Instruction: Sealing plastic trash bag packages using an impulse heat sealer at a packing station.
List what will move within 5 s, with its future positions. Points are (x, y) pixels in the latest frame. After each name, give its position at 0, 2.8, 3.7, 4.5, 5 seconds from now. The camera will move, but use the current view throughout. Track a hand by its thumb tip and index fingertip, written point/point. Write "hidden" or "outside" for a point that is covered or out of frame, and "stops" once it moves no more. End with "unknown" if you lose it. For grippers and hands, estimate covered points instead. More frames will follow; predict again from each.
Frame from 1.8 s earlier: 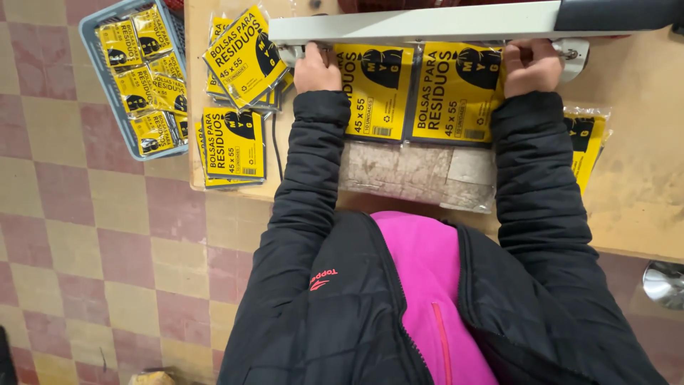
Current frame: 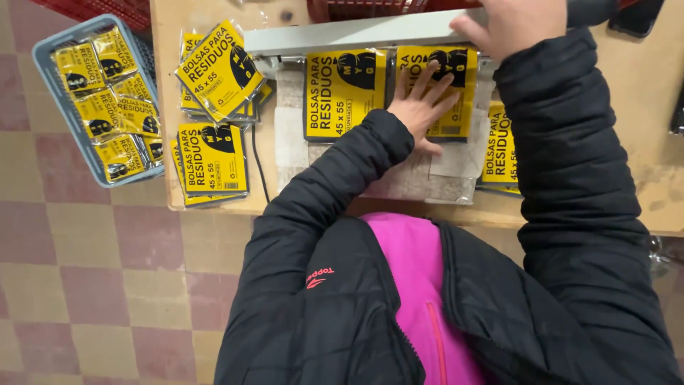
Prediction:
white heat sealer arm with black grip: (433, 28) (404, 41) hidden (349, 106) (349, 106)
yellow trash bag package: (345, 94) (345, 94) (374, 87) (383, 114) hidden
yellow trash bag package: (434, 92) (455, 91) (455, 91) (459, 120) (467, 132)
yellow trash bag package: (213, 158) (212, 151) (273, 190) stops
left hand: (437, 156)/(455, 94) (229, 138)/(203, 139) (360, 89)/(326, 71) (357, 106)/(352, 90) (413, 146)/(409, 117)
right hand: (465, 22)/(483, 4) (476, 46)/(487, 34) unknown

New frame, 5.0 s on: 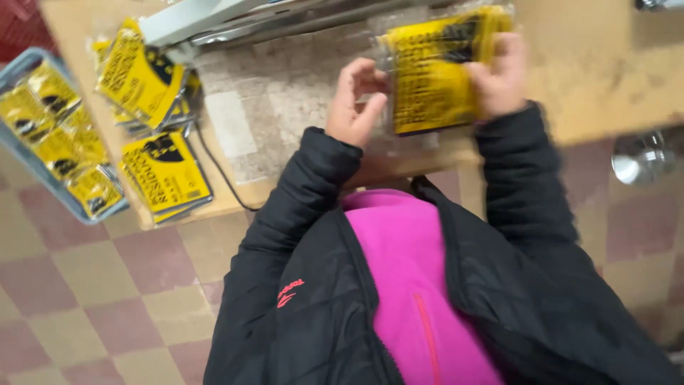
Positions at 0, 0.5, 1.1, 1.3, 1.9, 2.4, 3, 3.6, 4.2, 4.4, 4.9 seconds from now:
yellow trash bag package: (440, 73) (524, 86) stops
yellow trash bag package: (167, 173) (175, 160) (177, 170) (178, 177) (299, 149) (311, 164) (312, 97) (313, 64) (299, 55) stops
yellow trash bag package: (162, 183) hidden hidden hidden (302, 146) (317, 198) (408, 92) (401, 38) (395, 29) (393, 26) (384, 26)
left hand: (379, 96)/(368, 64) (200, 144)/(149, 153) (208, 162)/(173, 145) (240, 143)/(217, 129) (299, 96)/(302, 86) (300, 109)/(303, 105) (262, 61)/(259, 60) (263, 37)/(251, 48) (249, 33)/(239, 46) (253, 38)/(242, 39) (257, 33)/(246, 36)

